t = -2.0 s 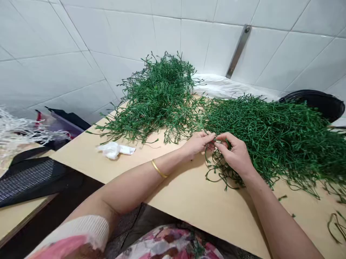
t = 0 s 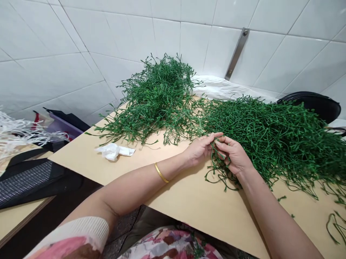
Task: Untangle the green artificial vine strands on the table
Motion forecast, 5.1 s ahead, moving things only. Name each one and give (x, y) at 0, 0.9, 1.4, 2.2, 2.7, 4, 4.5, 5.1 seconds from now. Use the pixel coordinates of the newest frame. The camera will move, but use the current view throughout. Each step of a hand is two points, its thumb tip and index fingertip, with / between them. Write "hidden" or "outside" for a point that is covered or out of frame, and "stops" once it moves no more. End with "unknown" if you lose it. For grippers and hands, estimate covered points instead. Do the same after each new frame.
green artificial vine strand: (213, 146) (207, 146) (210, 141) (218, 143) (220, 138) (217, 138) (217, 142) (213, 143)
left hand: (215, 135)/(224, 135) (207, 131)/(214, 137) (208, 128)/(218, 129) (217, 140)/(219, 138) (218, 138)/(214, 140) (221, 140)/(221, 133) (220, 144)/(221, 138) (214, 130)/(212, 143)
right hand: (215, 142)/(219, 142) (210, 151)/(214, 162) (224, 139)/(224, 146) (220, 140)/(224, 148) (230, 135)/(228, 137) (218, 143)/(220, 138) (221, 142)/(218, 139) (217, 143)/(213, 143)

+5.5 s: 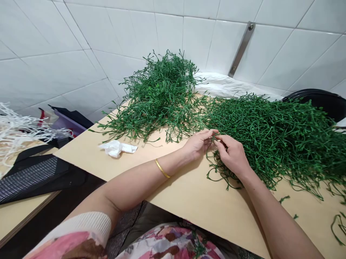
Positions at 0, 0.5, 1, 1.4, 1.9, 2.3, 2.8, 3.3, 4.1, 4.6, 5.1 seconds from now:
green artificial vine strand: (212, 142) (212, 142) (212, 142) (213, 141) (208, 138) (216, 140) (211, 137) (214, 140) (226, 142) (220, 125) (223, 129)
left hand: (215, 131)/(218, 132) (216, 132)/(217, 133) (216, 133)/(215, 135) (216, 133)/(212, 137) (209, 129)/(211, 129) (215, 133)/(218, 133) (211, 129)/(216, 129) (214, 132)/(217, 134) (232, 153)/(232, 158) (205, 110)/(206, 122) unknown
right hand: (216, 142)/(212, 141) (214, 143)/(209, 141) (214, 140)/(211, 141) (215, 139)/(214, 147) (213, 143)/(211, 150) (208, 143)/(210, 141) (211, 140)/(209, 144) (216, 148)/(215, 155) (227, 137)/(227, 144) (241, 129)/(239, 136) (232, 132)/(234, 144)

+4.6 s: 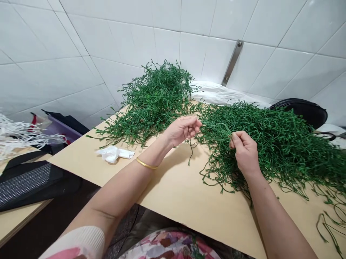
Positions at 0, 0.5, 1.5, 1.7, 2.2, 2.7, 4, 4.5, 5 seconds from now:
green artificial vine strand: (214, 131) (217, 135) (213, 138) (211, 139) (210, 141) (210, 144) (208, 148) (212, 150) (208, 147)
right hand: (233, 135)/(231, 142) (224, 138)/(227, 149) (227, 139)/(222, 140) (218, 142)/(213, 141) (216, 143)/(212, 140) (215, 145)/(214, 146) (212, 149)/(212, 154) (221, 150)/(220, 160) (220, 138)/(216, 146)

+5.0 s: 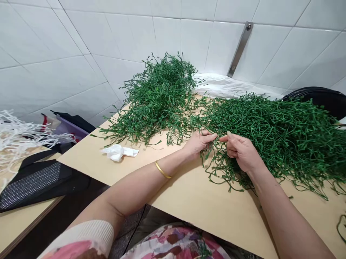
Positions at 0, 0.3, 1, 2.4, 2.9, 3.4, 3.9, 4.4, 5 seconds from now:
green artificial vine strand: (214, 143) (213, 145) (216, 145) (215, 148) (217, 144) (221, 146) (217, 141) (219, 143) (218, 140)
left hand: (220, 136)/(214, 138) (220, 135)/(212, 138) (222, 142)/(218, 144) (222, 140)/(214, 144) (222, 134)/(219, 143) (222, 137)/(213, 144) (215, 127)/(216, 135) (218, 137)/(216, 135) (219, 139)/(216, 137)
right hand: (227, 134)/(223, 142) (215, 144)/(216, 142) (219, 141)/(222, 142) (220, 147)/(223, 153) (223, 137)/(225, 148) (232, 139)/(235, 152) (227, 139)/(228, 144) (222, 142)/(223, 145) (221, 140)/(218, 139)

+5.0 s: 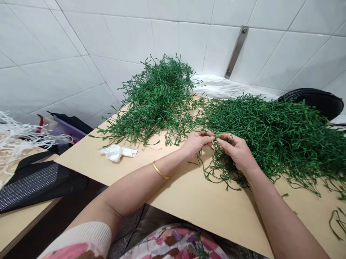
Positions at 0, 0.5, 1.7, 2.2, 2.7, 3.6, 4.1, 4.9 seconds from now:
green artificial vine strand: (215, 140) (216, 142) (215, 145) (223, 148) (221, 148) (215, 135) (215, 139) (215, 143)
left hand: (216, 139)/(214, 137) (218, 137)/(212, 139) (220, 142)/(213, 147) (222, 147)/(215, 149) (217, 136)/(212, 143) (208, 131)/(210, 132) (213, 136)/(212, 136) (219, 136)/(211, 143)
right hand: (218, 140)/(216, 139) (218, 143)/(215, 143) (217, 145)/(219, 153) (225, 149)/(224, 157) (234, 144)/(233, 151) (230, 137)/(227, 140) (218, 140)/(215, 139) (213, 143)/(211, 149)

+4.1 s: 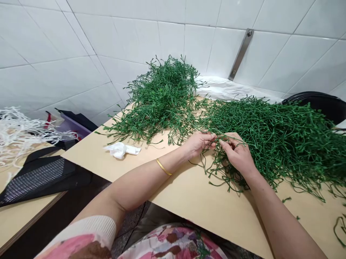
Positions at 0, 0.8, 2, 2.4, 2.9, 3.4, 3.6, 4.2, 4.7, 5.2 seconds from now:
green artificial vine strand: (218, 140) (218, 144) (218, 148) (223, 149) (214, 139) (219, 141) stops
left hand: (216, 137)/(215, 137) (222, 137)/(214, 143) (223, 142)/(219, 149) (225, 138)/(220, 147) (211, 128)/(220, 135) (219, 133)/(219, 137) (222, 141)/(219, 140) (220, 144)/(218, 144) (220, 137)/(213, 135) (219, 140)/(219, 138)
right hand: (221, 141)/(218, 139) (216, 144)/(214, 149) (222, 142)/(222, 153) (236, 148)/(245, 161) (219, 140)/(217, 143) (220, 142)/(221, 142) (222, 140)/(225, 143) (221, 142)/(220, 138) (220, 141)/(224, 145) (223, 139)/(225, 142)

